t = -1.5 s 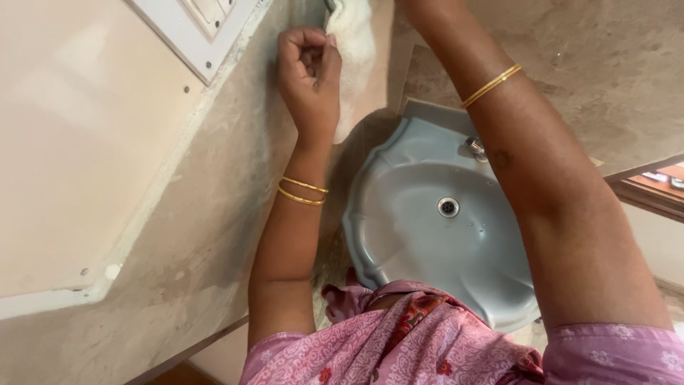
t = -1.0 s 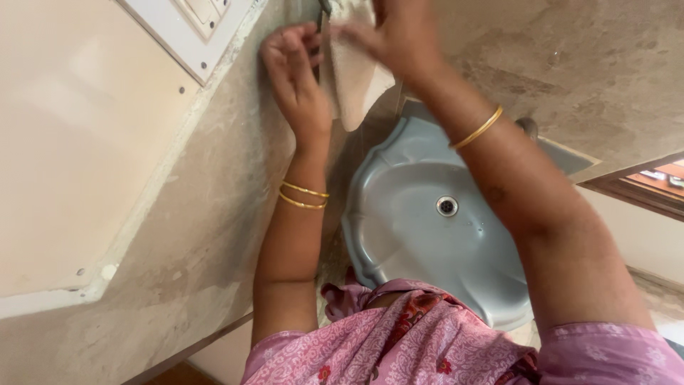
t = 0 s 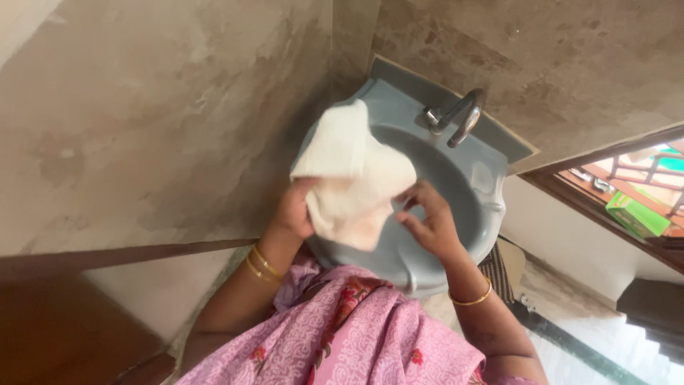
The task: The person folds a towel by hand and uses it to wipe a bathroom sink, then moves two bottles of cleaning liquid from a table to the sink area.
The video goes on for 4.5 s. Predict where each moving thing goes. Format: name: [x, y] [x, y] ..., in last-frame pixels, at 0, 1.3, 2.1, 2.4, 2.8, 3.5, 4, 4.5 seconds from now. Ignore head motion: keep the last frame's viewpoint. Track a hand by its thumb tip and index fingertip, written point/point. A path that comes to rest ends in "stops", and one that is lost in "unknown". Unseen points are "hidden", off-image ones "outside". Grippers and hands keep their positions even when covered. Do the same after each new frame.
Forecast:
cream hand towel: [352, 180] [204, 293] [206, 321] [199, 322] [237, 309] [224, 266] [202, 323] [196, 323]
left hand: [316, 173]/[343, 156] [203, 266]/[211, 256] [205, 302]/[222, 291] [205, 306]/[225, 291] [259, 297]/[261, 295] [194, 262]/[198, 252] [183, 332]/[206, 291] [198, 310]/[217, 301]
right hand: [392, 218]/[393, 197] [240, 293]/[247, 292] [242, 297]/[251, 291] [239, 296]/[244, 291] [252, 301]/[259, 289] [256, 278]/[262, 262] [231, 299]/[252, 286] [225, 304]/[240, 305]

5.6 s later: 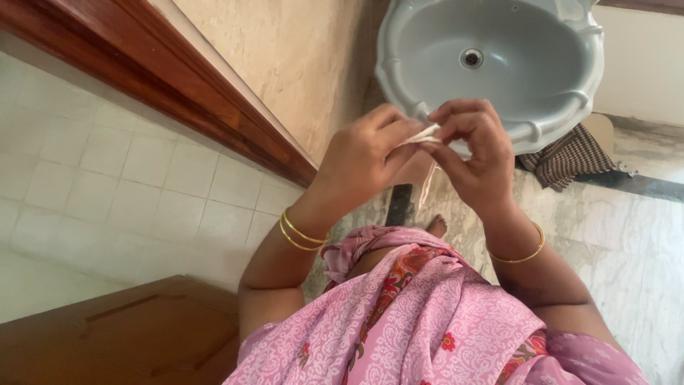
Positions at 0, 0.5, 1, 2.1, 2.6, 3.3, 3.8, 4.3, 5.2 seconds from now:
cream hand towel: [420, 160] [416, 161] [462, 165] [513, 238] [429, 181] [378, 111] [390, 119] [453, 147] [475, 147]
left hand: [417, 148]/[424, 125] [430, 153]/[427, 127] [425, 148]/[446, 120] [487, 229]/[474, 195] [398, 165]/[374, 130] [346, 98]/[328, 71] [369, 93]/[357, 62] [471, 126]/[484, 100] [538, 118]/[555, 102]
right hand: [423, 144]/[444, 131] [430, 141]/[442, 129] [526, 140]/[544, 132] [598, 231]/[621, 229] [517, 165]/[536, 153] [462, 121]/[479, 106] [465, 126]/[479, 113] [472, 123]/[484, 111] [511, 135]/[541, 127]

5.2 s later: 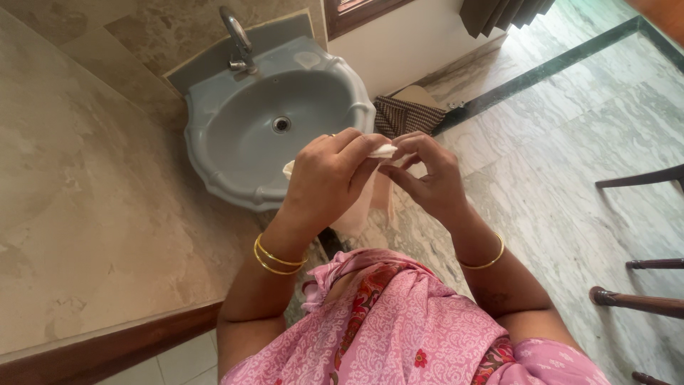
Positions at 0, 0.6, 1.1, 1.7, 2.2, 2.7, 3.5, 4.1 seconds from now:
cream hand towel: [361, 195] [359, 196] [349, 190] [330, 188] [306, 173] [277, 180] [329, 188] [367, 187]
left hand: [382, 157]/[383, 142] [376, 150]/[377, 134] [351, 148]/[353, 129] [308, 147]/[308, 129] [282, 127]/[277, 109] [201, 137]/[196, 124] [216, 247]/[209, 246] [338, 175]/[336, 138]
right hand: [382, 168]/[396, 152] [378, 170]/[384, 162] [367, 177]/[372, 166] [356, 187]/[356, 176] [345, 178]/[344, 160] [347, 176]/[343, 173] [393, 121]/[390, 112] [350, 167]/[350, 147]

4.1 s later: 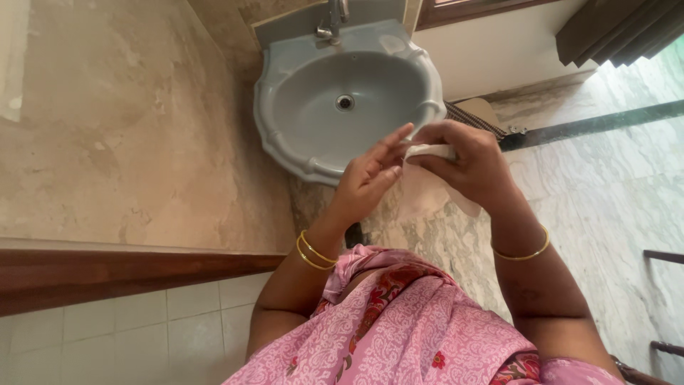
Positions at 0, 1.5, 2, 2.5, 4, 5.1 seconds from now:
cream hand towel: [427, 182] [404, 181] [395, 187] [409, 166] [424, 137] [480, 97]
left hand: [401, 163]/[407, 126] [400, 154]/[404, 137] [391, 154]/[392, 146] [395, 158]/[390, 145] [382, 162]/[380, 154] [354, 170]/[353, 161]
right hand: [415, 159]/[420, 138] [409, 150]/[416, 139] [401, 157]/[396, 135] [425, 125]/[420, 114] [452, 85]/[456, 79] [606, 27]/[609, 20]

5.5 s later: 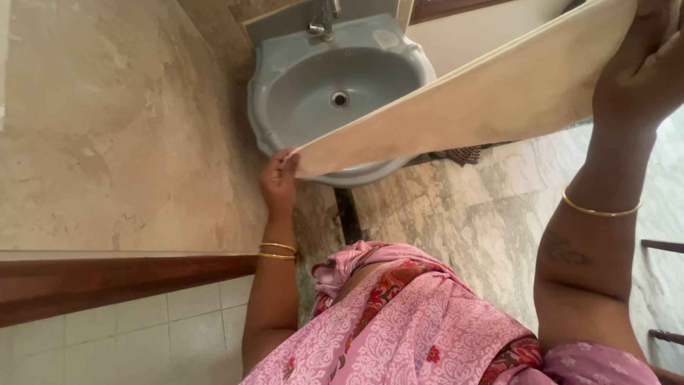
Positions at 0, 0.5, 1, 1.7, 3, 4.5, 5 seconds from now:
cream hand towel: [470, 103] [445, 116] [482, 113] [508, 104] [419, 131] [402, 176] [412, 154]
left hand: [295, 156]/[294, 150] [250, 150]/[254, 149] [315, 176]/[309, 165] [329, 181]/[326, 176] [414, 133]/[419, 101] [418, 134]/[419, 126] [365, 134]/[375, 118]
right hand: [658, 21]/[641, 25] [635, 43]/[623, 29] [671, 31]/[639, 19] [667, 30]/[659, 20] [458, 95]/[463, 57] [420, 143]/[428, 128] [448, 120]/[459, 110]

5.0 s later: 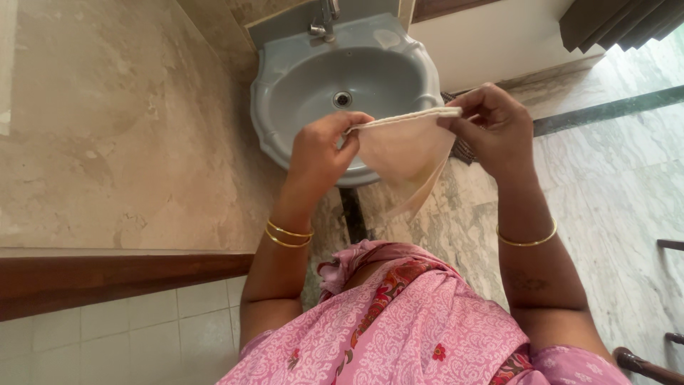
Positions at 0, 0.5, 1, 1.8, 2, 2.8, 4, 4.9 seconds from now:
cream hand towel: [406, 153] [398, 145] [404, 165] [328, 140] [315, 151] [413, 178] [405, 180] [395, 146]
left hand: [359, 133]/[368, 117] [380, 125]/[382, 88] [429, 127]/[416, 113] [272, 78]/[256, 72] [202, 124]/[190, 124] [401, 164]/[401, 141] [400, 154]/[404, 149] [395, 158]/[395, 153]
right hand: [441, 118]/[452, 109] [442, 113]/[460, 110] [424, 152]/[425, 143] [409, 168]/[412, 163] [443, 143]/[444, 141] [408, 152]/[421, 119] [414, 161]/[419, 153] [403, 161]/[413, 156]

